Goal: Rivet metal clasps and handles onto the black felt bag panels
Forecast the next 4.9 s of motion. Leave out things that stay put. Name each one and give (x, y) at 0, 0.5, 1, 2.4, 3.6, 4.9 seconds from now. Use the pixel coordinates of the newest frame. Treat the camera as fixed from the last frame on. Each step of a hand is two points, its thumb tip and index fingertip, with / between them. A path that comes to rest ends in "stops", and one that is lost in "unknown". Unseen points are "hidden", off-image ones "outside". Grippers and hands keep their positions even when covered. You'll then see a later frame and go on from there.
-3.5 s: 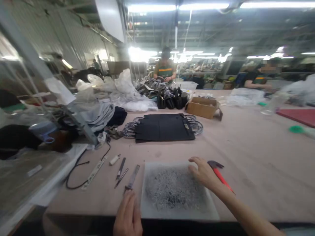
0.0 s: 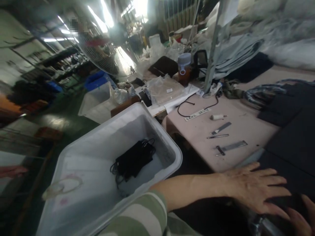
black felt bag panel with handles and clasp: (295, 157) (314, 169) outside outside stops
two-pronged metal punch: (230, 147) (230, 147) (230, 147) (230, 147) (248, 163) (251, 185)

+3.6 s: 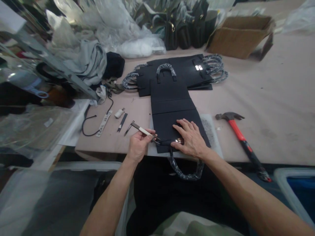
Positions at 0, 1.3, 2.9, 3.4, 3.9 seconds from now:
black felt bag panel with handles and clasp: (173, 111) (173, 111) hidden (182, 120) (183, 120)
two-pronged metal punch: (144, 131) (153, 143) (152, 135) (159, 140) (157, 143)
left hand: (154, 134)/(153, 131) (160, 144)/(160, 141) (162, 137)/(160, 136) (168, 144)/(167, 142) (167, 147)/(168, 146)

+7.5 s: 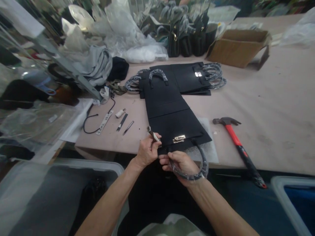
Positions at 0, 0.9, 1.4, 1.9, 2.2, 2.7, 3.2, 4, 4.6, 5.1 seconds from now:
red-handled claw hammer: (236, 142) (236, 137) (244, 130) (263, 115) (192, 143) (300, 89) (242, 117) (211, 132) (240, 142) (240, 142)
two-pronged metal punch: (154, 135) (160, 141) (164, 135) (159, 140) (161, 141) (162, 139) (163, 140) (164, 140) (161, 140) (147, 135)
left hand: (159, 141)/(161, 138) (163, 145)/(165, 143) (165, 141)/(165, 139) (163, 144)/(164, 144) (163, 145)/(165, 144) (163, 145)/(165, 144) (163, 145)/(166, 143) (164, 145)/(167, 143) (164, 146)/(166, 143) (158, 140)/(157, 138)
right hand: (166, 153)/(165, 156) (236, 156)/(236, 156) unknown

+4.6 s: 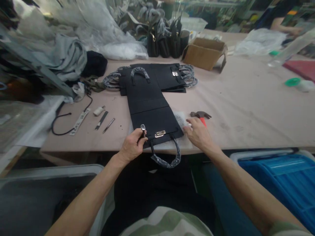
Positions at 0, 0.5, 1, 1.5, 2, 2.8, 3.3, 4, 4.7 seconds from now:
two-pronged metal punch: (143, 132) (128, 129) (152, 122) (153, 119) (154, 120) (150, 118) (151, 117) (151, 118) (154, 118)
left hand: (145, 137)/(147, 134) (139, 132)/(138, 131) (162, 127)/(161, 125) (163, 124)/(163, 123) (163, 124)/(163, 124) (158, 122)/(159, 123) (160, 122)/(160, 122) (161, 124)/(161, 124) (160, 124)/(163, 124)
right hand: (186, 126)/(186, 121) (174, 126)/(178, 124) (170, 133)/(170, 130) (167, 140)/(166, 136) (170, 139)/(168, 138) (165, 137)/(164, 140) (165, 133)/(165, 137) (165, 134)/(164, 136) (164, 139)/(164, 140)

